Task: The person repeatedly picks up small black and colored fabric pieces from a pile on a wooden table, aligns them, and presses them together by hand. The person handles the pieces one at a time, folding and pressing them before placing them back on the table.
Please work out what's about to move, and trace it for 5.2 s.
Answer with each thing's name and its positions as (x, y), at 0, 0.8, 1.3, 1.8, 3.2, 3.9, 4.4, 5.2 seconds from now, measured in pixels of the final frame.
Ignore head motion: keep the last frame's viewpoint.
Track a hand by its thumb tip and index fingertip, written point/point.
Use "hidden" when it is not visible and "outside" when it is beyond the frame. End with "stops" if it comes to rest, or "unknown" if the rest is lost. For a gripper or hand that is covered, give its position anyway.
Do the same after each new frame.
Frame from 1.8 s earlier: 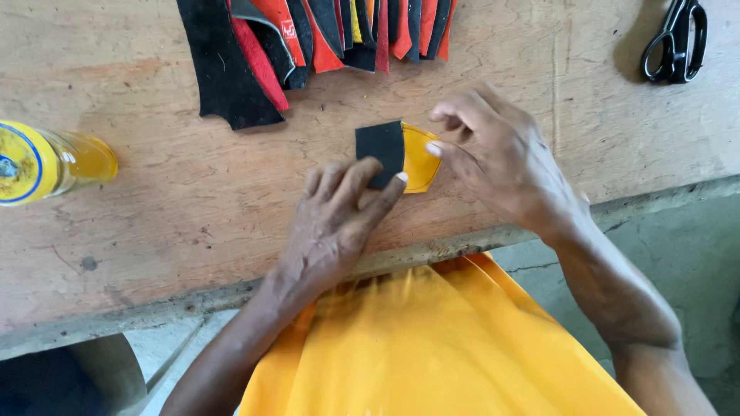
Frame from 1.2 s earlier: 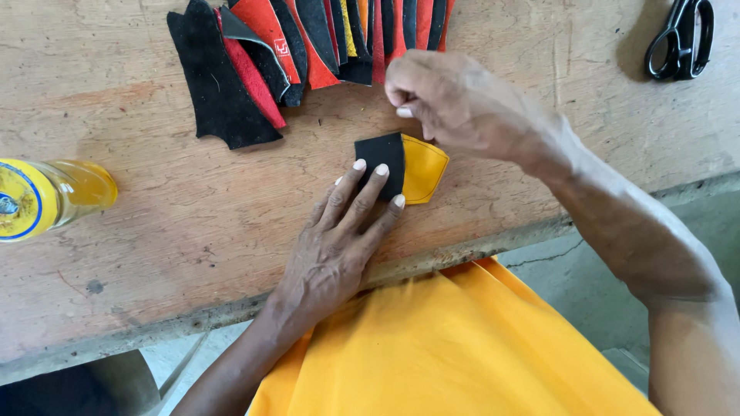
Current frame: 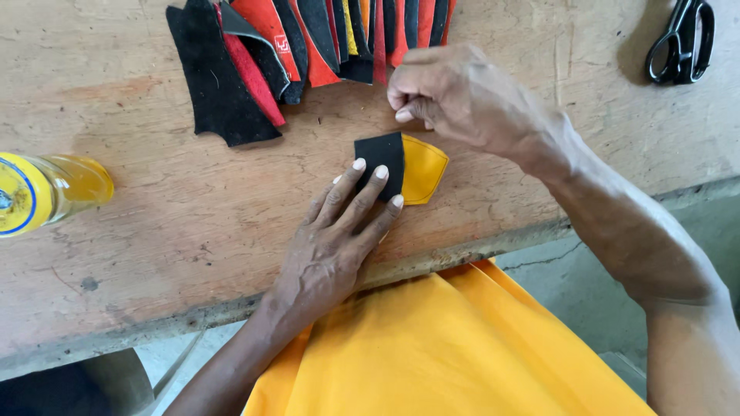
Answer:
black and yellow fabric piece: (402, 168) (403, 164) (401, 163) (402, 163) (384, 143) outside outside hidden
left hand: (367, 240)/(397, 201) (371, 236)/(400, 197) (373, 235)/(400, 195) (375, 232)/(400, 194) (355, 84)/(330, 19) (256, 41)/outside (260, 36)/outside (322, 44)/outside
right hand: (390, 125)/(403, 115) (400, 149)/(412, 115) (403, 153)/(413, 116) (399, 154)/(412, 111) (404, 123)/(394, 95) outside outside outside

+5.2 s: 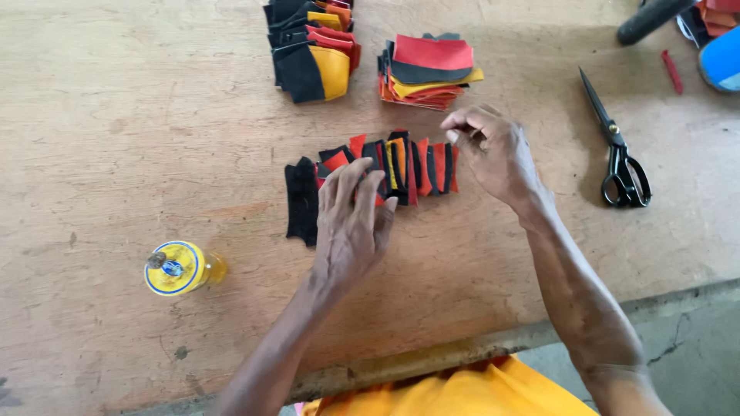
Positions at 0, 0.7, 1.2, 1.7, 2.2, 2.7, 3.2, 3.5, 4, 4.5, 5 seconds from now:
black fabric piece: hidden hidden (449, 164) (474, 139) (419, 197) (386, 220) (392, 236) (389, 240) stops
red fabric piece: hidden hidden (457, 178) (485, 161) (426, 207) (405, 310) (434, 241) (427, 239) stops
left hand: (392, 202)/(378, 172) (445, 163)/(445, 135) (442, 166)/(436, 142) (440, 190)/(441, 183) (409, 176)/(424, 169) (373, 210)/(383, 199) (401, 243)/(392, 210) (396, 232)/(394, 211) stops
right hand: (451, 133)/(448, 124) (452, 148)/(451, 141) (454, 144)/(454, 142) (493, 128)/(496, 129) (423, 227)/(414, 210) (434, 350)/(422, 334) (432, 232)/(432, 212) (425, 230)/(425, 213) (420, 229)/(422, 215) stops

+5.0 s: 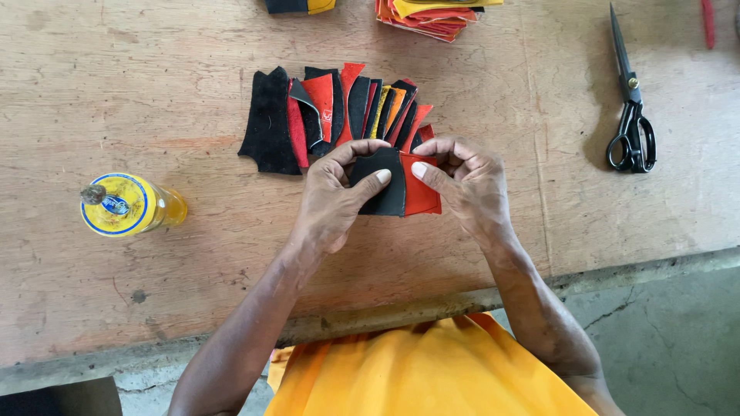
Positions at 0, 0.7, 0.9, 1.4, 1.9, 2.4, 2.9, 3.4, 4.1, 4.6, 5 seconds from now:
black fabric piece: (380, 185) (380, 186) (380, 186) (381, 202) (380, 202) (384, 207) stops
red fabric piece: (422, 185) (421, 187) (421, 188) (422, 197) (421, 199) (424, 204) (423, 202) stops
left hand: (389, 174)/(387, 147) (388, 175)/(387, 149) (388, 178)/(388, 151) (391, 184)/(392, 167) (392, 184)/(393, 165) (391, 184)/(393, 170) (399, 189)/(396, 172) (403, 198)/(397, 167) stops
right hand: (417, 170)/(418, 153) (415, 171)/(417, 155) (415, 172)/(417, 156) (414, 181)/(414, 164) (411, 182)/(412, 166) (410, 178)/(409, 172) (406, 176)/(405, 170) (418, 189)/(413, 174) stops

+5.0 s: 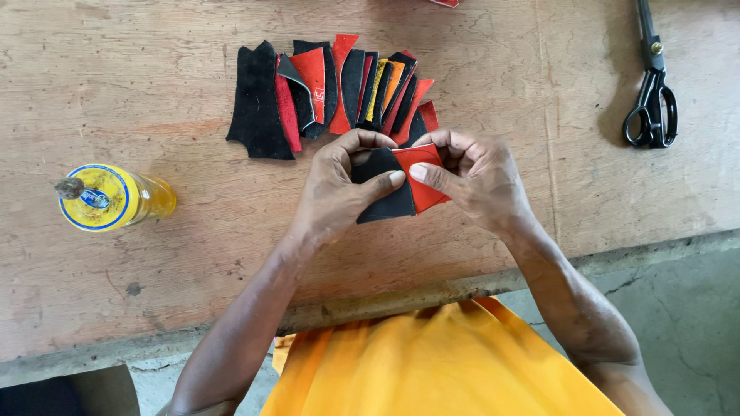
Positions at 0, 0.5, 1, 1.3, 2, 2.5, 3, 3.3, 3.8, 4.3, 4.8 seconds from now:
black fabric piece: (384, 188) (394, 202) (433, 180) (437, 178) (426, 182) (425, 182) (423, 174) (425, 185) stops
red fabric piece: (424, 178) (424, 176) (383, 167) (387, 176) (380, 182) (379, 183) (379, 177) (379, 186) (378, 188) (381, 192) (382, 193)
left hand: (402, 178)/(393, 146) (405, 187)/(399, 161) (398, 182)/(394, 140) (394, 167)/(393, 141) (392, 165)/(391, 135) (392, 164)/(390, 140) (378, 150)/(375, 135) (386, 158)/(385, 144) (386, 161)/(384, 148) (389, 167)/(390, 151) (389, 167)/(389, 152)
right hand: (415, 171)/(412, 149) (415, 171)/(424, 149) (420, 174)/(419, 147) (420, 175)/(418, 151) (410, 166)/(411, 153) (412, 159)/(409, 155) (420, 148)/(416, 145) (416, 157)/(412, 157) (423, 161)/(412, 157) (411, 164)/(409, 160) (411, 164)/(409, 162)

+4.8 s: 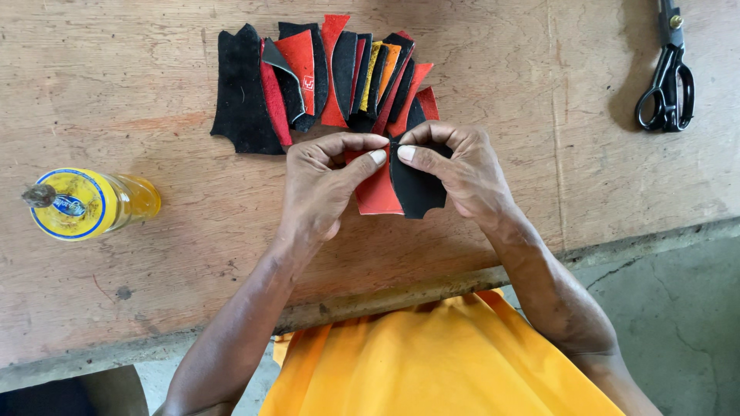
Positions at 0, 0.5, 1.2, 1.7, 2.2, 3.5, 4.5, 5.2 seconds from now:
black fabric piece: (419, 180) (418, 181) (418, 180) (417, 186) (424, 183) (425, 188) (435, 179) (430, 185)
red fabric piece: (375, 184) (374, 184) (371, 183) (371, 189) (380, 185) (377, 186) (387, 171) (382, 180)
left hand: (382, 155)/(382, 140) (382, 158)/(383, 142) (385, 162)/(384, 138) (383, 164)/(382, 143) (386, 167)/(382, 137) (390, 180)/(385, 148) (392, 168)/(387, 130) (393, 168)/(391, 151)
right hand: (405, 152)/(403, 150) (404, 154)/(403, 152) (400, 167)/(400, 149) (397, 173)/(399, 157) (406, 172)/(407, 148) (405, 191)/(406, 161) (414, 172)/(411, 153) (413, 171)/(410, 164)

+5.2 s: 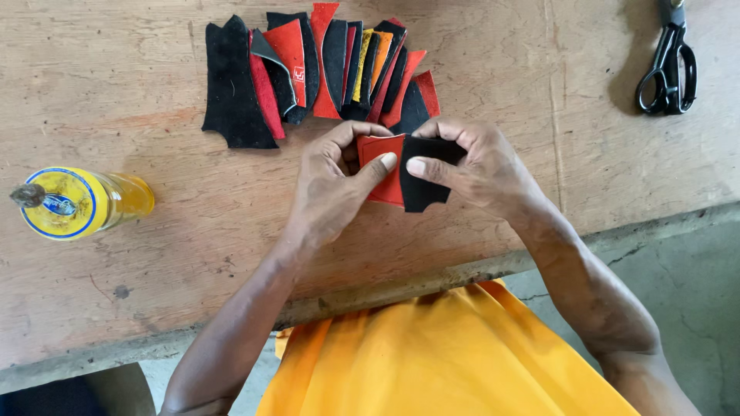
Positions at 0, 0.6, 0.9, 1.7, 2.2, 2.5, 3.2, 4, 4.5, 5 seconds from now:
black fabric piece: (430, 172) (441, 166) (429, 169) (427, 164) (432, 183) (433, 191) (430, 208) (430, 212) (425, 206) (426, 204)
red fabric piece: (382, 169) (391, 162) (393, 168) (386, 166) (395, 178) (398, 172) (393, 185) stops
left hand: (392, 156)/(389, 138) (400, 172)/(395, 130) (404, 177)/(405, 151) (388, 187)/(390, 157) (380, 191)/(378, 142) (402, 211)/(388, 158) (398, 226)/(391, 151) (399, 227)/(390, 150) (398, 223)/(386, 149) (395, 221)/(386, 150)
right hand: (413, 159)/(410, 151) (421, 170)/(423, 142) (412, 185)/(417, 150) (455, 216)/(408, 184) (447, 230)/(405, 200) (431, 179)/(435, 147) (404, 181)/(419, 156) (411, 185)/(430, 157) (432, 150)/(421, 141) (419, 172)/(423, 155)

